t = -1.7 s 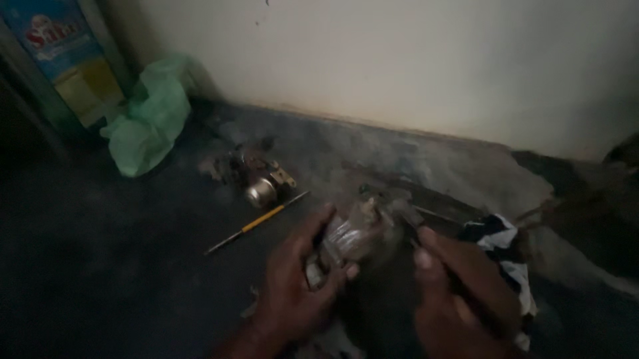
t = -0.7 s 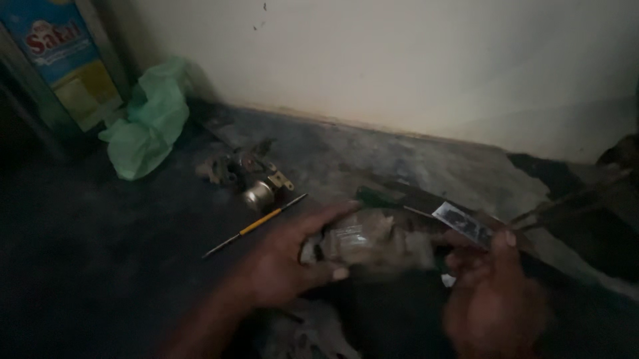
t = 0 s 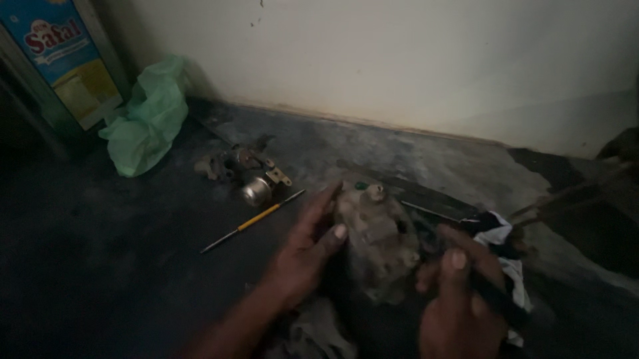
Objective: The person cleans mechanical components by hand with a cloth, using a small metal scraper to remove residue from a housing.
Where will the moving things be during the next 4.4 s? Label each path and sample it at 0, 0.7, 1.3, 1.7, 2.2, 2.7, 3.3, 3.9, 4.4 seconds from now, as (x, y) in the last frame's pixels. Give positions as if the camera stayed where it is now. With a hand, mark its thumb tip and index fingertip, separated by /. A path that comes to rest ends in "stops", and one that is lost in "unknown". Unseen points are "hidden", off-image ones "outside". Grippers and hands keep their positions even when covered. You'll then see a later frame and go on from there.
round metal housing: (377, 242) (352, 237) (346, 239) (347, 235) (345, 225) (343, 232) (337, 229) (341, 228) (342, 238)
flat metal scraper blade: (477, 281) (421, 274) (438, 270) (436, 273) (435, 278) (411, 260) (409, 260) (408, 266) (408, 267)
left hand: (344, 227)/(340, 186) (368, 270)/(348, 192) (329, 236)/(345, 185) (330, 230)/(347, 185) (322, 206)/(340, 179) (320, 200)/(344, 180) (312, 192)/(346, 182) (314, 195)/(340, 187) (317, 197)/(347, 190)
right hand: (456, 246)/(446, 235) (408, 249)/(419, 235) (406, 238)/(411, 227) (404, 245)/(407, 232) (404, 258)/(408, 243) (382, 238)/(381, 225) (374, 238)/(379, 228) (383, 246)/(383, 230) (378, 241)/(382, 228)

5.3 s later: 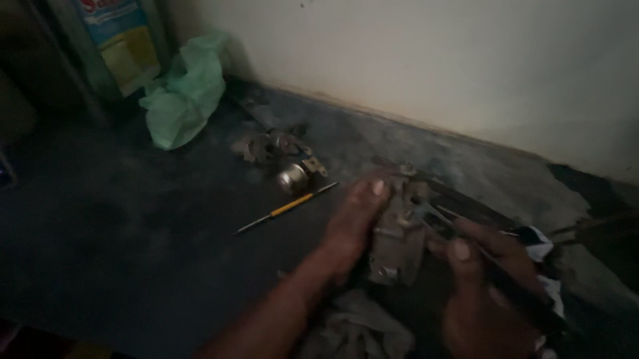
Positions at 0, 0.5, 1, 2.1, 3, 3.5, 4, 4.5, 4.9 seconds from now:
round metal housing: (400, 227) (405, 227) (424, 223) (421, 211) (427, 210) (427, 216) (429, 223) (425, 208) (427, 213)
flat metal scraper blade: (489, 267) (497, 265) (512, 262) (498, 281) (495, 275) (470, 285) (495, 277) (504, 277) (503, 280)
left hand: (381, 182)/(398, 179) (387, 196)/(384, 188) (436, 292)/(390, 175) (410, 258)/(395, 194) (413, 259)/(400, 191) (413, 263)/(406, 190) (413, 267)/(405, 193) (405, 260)/(394, 194) (409, 257)/(397, 191)
right hand: (462, 238)/(465, 232) (467, 236)/(469, 229) (482, 213)/(499, 210) (454, 248)/(455, 229) (461, 254)/(461, 237) (459, 247)/(460, 229) (461, 246)/(469, 225) (470, 261)/(471, 238) (474, 255)/(478, 233)

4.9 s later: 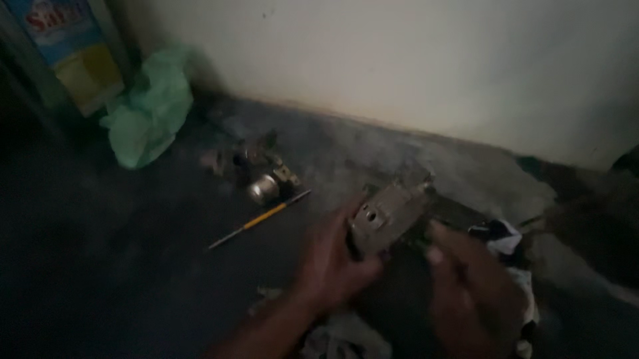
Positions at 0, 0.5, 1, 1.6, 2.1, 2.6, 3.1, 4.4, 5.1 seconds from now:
flat metal scraper blade: (461, 277) (436, 291) (455, 284) (498, 254) (491, 260) (502, 271) (476, 242) (463, 269) (489, 271)
left hand: (375, 260)/(361, 195) (375, 255)/(360, 194) (376, 259)/(359, 196) (383, 265)/(370, 196) (388, 255)/(376, 186) (387, 259)/(377, 188) (377, 252)/(368, 194) (385, 254)/(364, 191) (389, 255)/(370, 194)
right hand: (433, 254)/(435, 231) (416, 260)/(420, 241) (427, 258)/(426, 235) (480, 232)/(482, 228) (463, 238)/(469, 229) (471, 241)/(472, 235) (469, 250)/(456, 238) (439, 258)/(428, 248) (452, 245)/(466, 239)

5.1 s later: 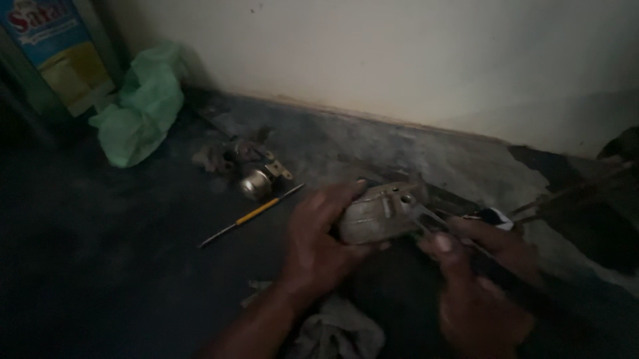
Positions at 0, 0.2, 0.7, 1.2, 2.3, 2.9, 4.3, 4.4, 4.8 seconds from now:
round metal housing: (379, 212) (383, 218) (383, 215) (374, 211) (374, 208) (366, 215) (381, 232) (373, 231) (374, 234)
flat metal scraper blade: (481, 259) (473, 256) (456, 286) hidden (433, 291) stops
grey cleaning rag: (336, 329) (336, 329) (336, 329) (336, 329) (484, 243) (382, 210) (410, 209) (403, 207) (415, 214)
left hand: (383, 246)/(363, 186) (383, 250)/(370, 189) (371, 247)/(361, 186) (353, 246)/(357, 186) (357, 196)/(325, 165) (361, 224)/(343, 184) (361, 205)/(361, 186) (357, 205)/(359, 190) (351, 204)/(354, 192)
right hand: (445, 235)/(459, 228) (436, 228)/(448, 220) (435, 275)/(435, 255) (442, 303)/(424, 284) (469, 268)/(478, 254) (391, 258)/(395, 216) (407, 226)/(407, 194) (395, 252)/(392, 218) (412, 253)/(407, 217)

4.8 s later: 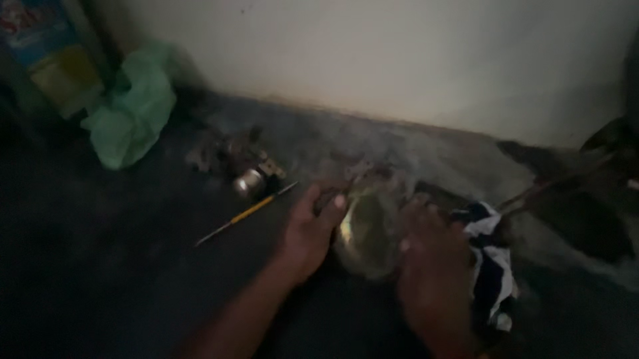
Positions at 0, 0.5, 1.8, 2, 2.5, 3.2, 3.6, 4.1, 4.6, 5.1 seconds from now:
round metal housing: (367, 227) (369, 226) (387, 219) (384, 218) (383, 225) (365, 225) (376, 213) stops
grey cleaning rag: (404, 204) (387, 196) (456, 215) (418, 211) (397, 198) (378, 208) (394, 211) (395, 194) (395, 193) (393, 189)
left hand: (344, 197)/(348, 186) (347, 199)/(349, 186) (356, 204)/(352, 174) (370, 220)/(365, 170) (377, 237)/(382, 212) (380, 231)/(369, 185) (373, 225)/(377, 200) (375, 237)/(377, 176) (378, 261)/(351, 174) (347, 288)/(336, 196)
right hand: (405, 245)/(399, 210) (393, 223)/(393, 189) (488, 202)/(463, 183) (445, 195)/(424, 178) (395, 206)/(382, 202) (390, 206)/(385, 200) (410, 204)/(401, 192) (395, 203)/(390, 187) (400, 205)/(392, 187) (398, 207)/(390, 197)

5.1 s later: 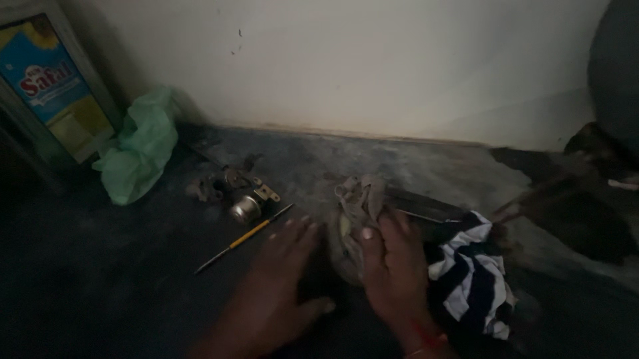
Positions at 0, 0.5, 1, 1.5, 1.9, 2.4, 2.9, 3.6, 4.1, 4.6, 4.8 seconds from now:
round metal housing: (351, 237) (351, 237) (351, 237) (362, 228) (364, 230) (358, 243) (351, 244) (351, 247) (342, 230) stops
grey cleaning rag: (359, 211) (362, 205) (370, 203) (374, 207) (338, 251) (406, 202) (348, 225) (409, 246) (405, 229) (321, 230) (318, 232)
left hand: (328, 309)/(314, 221) (155, 320)/(149, 289) (168, 341)/(172, 306) (355, 250)/(323, 195) (321, 214)/(323, 200) (342, 232)/(319, 203) (332, 240)/(309, 200) (330, 244)/(317, 206) (348, 262)/(326, 211) (340, 269)/(320, 219) (335, 276)/(322, 223)
right hand: (371, 227)/(366, 218) (370, 226)/(365, 227) (378, 226)/(372, 215) (380, 230)/(373, 233) (354, 260)/(352, 251) (398, 216)/(413, 190) (370, 270)/(360, 241) (406, 238)/(407, 231) (408, 233)/(417, 215) (328, 254)/(333, 207) (337, 258)/(332, 220)

